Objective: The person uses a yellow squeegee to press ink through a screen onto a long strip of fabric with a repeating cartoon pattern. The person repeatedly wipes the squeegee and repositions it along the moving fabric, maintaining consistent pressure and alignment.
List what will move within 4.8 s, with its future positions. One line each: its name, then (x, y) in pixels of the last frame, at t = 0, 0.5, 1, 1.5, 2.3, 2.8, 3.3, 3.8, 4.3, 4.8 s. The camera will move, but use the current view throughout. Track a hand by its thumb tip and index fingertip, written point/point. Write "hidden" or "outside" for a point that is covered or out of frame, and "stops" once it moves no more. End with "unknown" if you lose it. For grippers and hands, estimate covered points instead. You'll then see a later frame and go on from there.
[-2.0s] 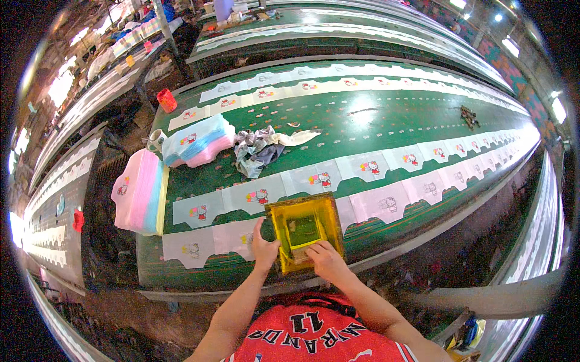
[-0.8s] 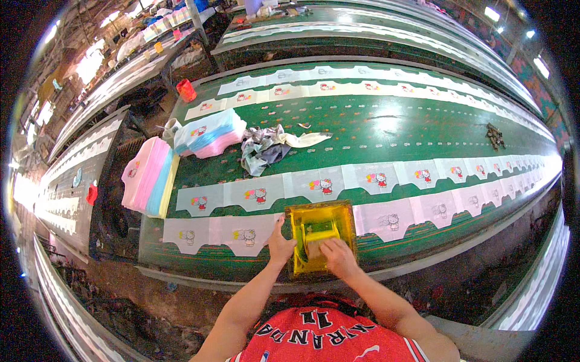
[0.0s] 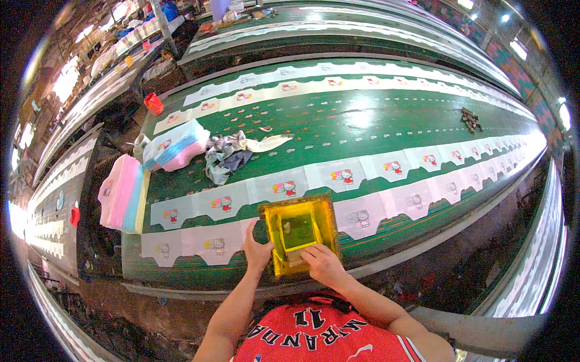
yellow-inked screen printing frame: (301, 234) (357, 226) (354, 226) (356, 227) (401, 210) (405, 211) (406, 211) (407, 211) (439, 195) (446, 196)
small wooden squeegee: (302, 254) (360, 242) (364, 247) (350, 206) (411, 224) (417, 224) (415, 221) (417, 224) (449, 207) (455, 206)
left hand: (272, 242)/(255, 220) (330, 231)/(314, 211) (328, 231)/(313, 213) (332, 233)/(315, 214) (381, 219)/(364, 200) (387, 214)/(371, 198) (388, 215)/(374, 198) (388, 217)/(374, 200) (424, 202)/(412, 184) (433, 200)/(422, 184)
right hand: (312, 264)/(305, 256) (367, 251)/(363, 243) (371, 256)/(366, 247) (358, 211)/(354, 207) (416, 230)/(412, 223) (422, 230)/(418, 224) (421, 226)/(417, 221) (421, 227)/(419, 222) (453, 212)/(451, 207) (459, 212)/(457, 207)

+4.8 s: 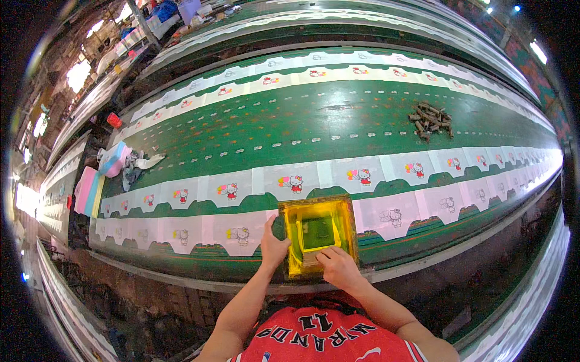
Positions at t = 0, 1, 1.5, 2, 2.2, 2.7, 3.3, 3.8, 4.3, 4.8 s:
yellow-inked screen printing frame: (319, 236) (318, 237) (383, 224) (385, 224) (386, 224) (388, 226) (403, 218) (442, 211) stops
small wooden squeegee: (318, 256) (320, 260) (389, 241) (394, 241) (396, 242) (385, 205) (410, 238) (450, 224) (451, 224) (438, 195)
left hand: (288, 237)/(273, 215) (291, 239)/(274, 217) (356, 229)/(340, 206) (360, 227)/(344, 206) (361, 228)/(345, 206) (364, 230)/(347, 208) (379, 224)/(364, 200) (423, 215)/(411, 194) stops
right hand: (325, 266)/(320, 258) (327, 269)/(323, 262) (395, 250)/(393, 242) (400, 249)/(397, 242) (401, 250)/(398, 242) (391, 210)/(388, 205) (418, 245)/(413, 235) (455, 231)/(454, 223) (455, 231)/(454, 224) (443, 200)/(442, 196)

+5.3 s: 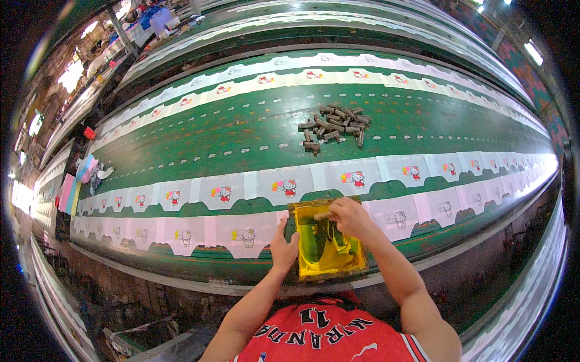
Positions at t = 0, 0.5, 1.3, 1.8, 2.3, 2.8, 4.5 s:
yellow-inked screen printing frame: (327, 239) (328, 238) (356, 228) (389, 226) (388, 227) (393, 227) (436, 219)
small wooden squeegee: (327, 215) (327, 236) (359, 250) (397, 241) (399, 252) (388, 204) (447, 237)
left hand: (296, 234)/(283, 218) (296, 233)/(284, 216) (326, 232)/(309, 208) (363, 228)/(350, 206) (363, 229)/(349, 208) (369, 229)/(354, 208) (418, 222)/(406, 203)
right hand: (336, 221)/(332, 215) (335, 239)/(333, 235) (367, 260)/(363, 247) (404, 250)/(401, 239) (406, 259)/(402, 249) (397, 210)/(393, 204) (452, 244)/(449, 235)

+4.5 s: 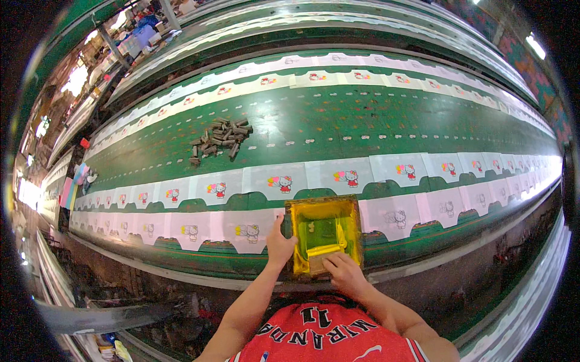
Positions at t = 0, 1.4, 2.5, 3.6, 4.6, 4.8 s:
yellow-inked screen printing frame: (324, 236) (391, 225) (390, 225) (440, 216) stops
small wooden squeegee: (324, 262) (396, 242) (390, 206) (446, 230) (439, 196) (443, 214)
left hand: (294, 236)/(280, 214) (364, 227)/(350, 203) (366, 227)/(353, 205) (420, 217)/(411, 196) stops
right hand: (333, 272)/(325, 260) (403, 251)/(398, 242) (399, 213)/(394, 206) (450, 238)/(448, 228) (445, 201)/(441, 194) (448, 219)/(444, 213)

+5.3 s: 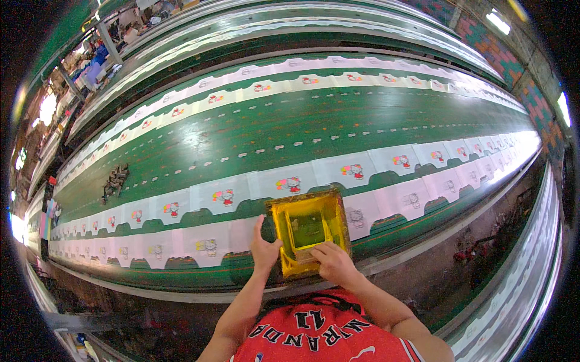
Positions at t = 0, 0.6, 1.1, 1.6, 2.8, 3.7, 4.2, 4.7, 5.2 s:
yellow-inked screen printing frame: (309, 232) (347, 228) (349, 228) (350, 228) (404, 211) (405, 208) (438, 193) (442, 191) (430, 191)
small wooden squeegee: (309, 253) (355, 246) (357, 252) (352, 233) (416, 228) (416, 224) (447, 205) (453, 202) (443, 206)
left hand: (278, 240)/(262, 217) (320, 235)/(302, 212) (322, 234)/(306, 213) (323, 233)/(307, 212) (382, 215)/(369, 197) (385, 216)/(370, 197) (423, 200)/(410, 181) (429, 198)/(418, 179) (419, 202)/(405, 183)
right hand: (320, 264)/(311, 253) (362, 255)/(356, 245) (364, 260)/(357, 250) (360, 237)/(353, 231) (424, 233)/(418, 226) (422, 231)/(418, 223) (450, 214)/(448, 203) (456, 210)/(453, 201) (448, 213)/(444, 204)

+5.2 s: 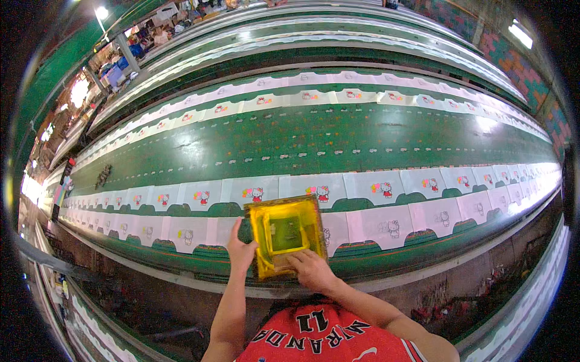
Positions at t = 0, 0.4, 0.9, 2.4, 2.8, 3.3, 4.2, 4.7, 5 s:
yellow-inked screen printing frame: (286, 236) (319, 243) (319, 244) (322, 243) (322, 244) (319, 242) (282, 238) (211, 247) (200, 253)
small wooden squeegee: (288, 259) (318, 262) (318, 264) (316, 240) (318, 265) (318, 272) (284, 270) (218, 276) (207, 282)
left hand: (255, 244)/(239, 219) (287, 245)/(274, 221) (288, 244)/(276, 220) (293, 244)/(279, 220) (292, 244)/(279, 220) (287, 242)/(274, 218) (252, 243)/(236, 219) (190, 256)/(176, 235) (180, 264)/(167, 247)
right hand: (298, 270)/(288, 257) (323, 271)/(319, 260) (325, 273)/(320, 262) (323, 244)/(318, 238) (325, 271)/(319, 263) (328, 277)/(327, 263) (316, 256)/(326, 245) (239, 263)/(248, 247) (224, 266)/(235, 250)

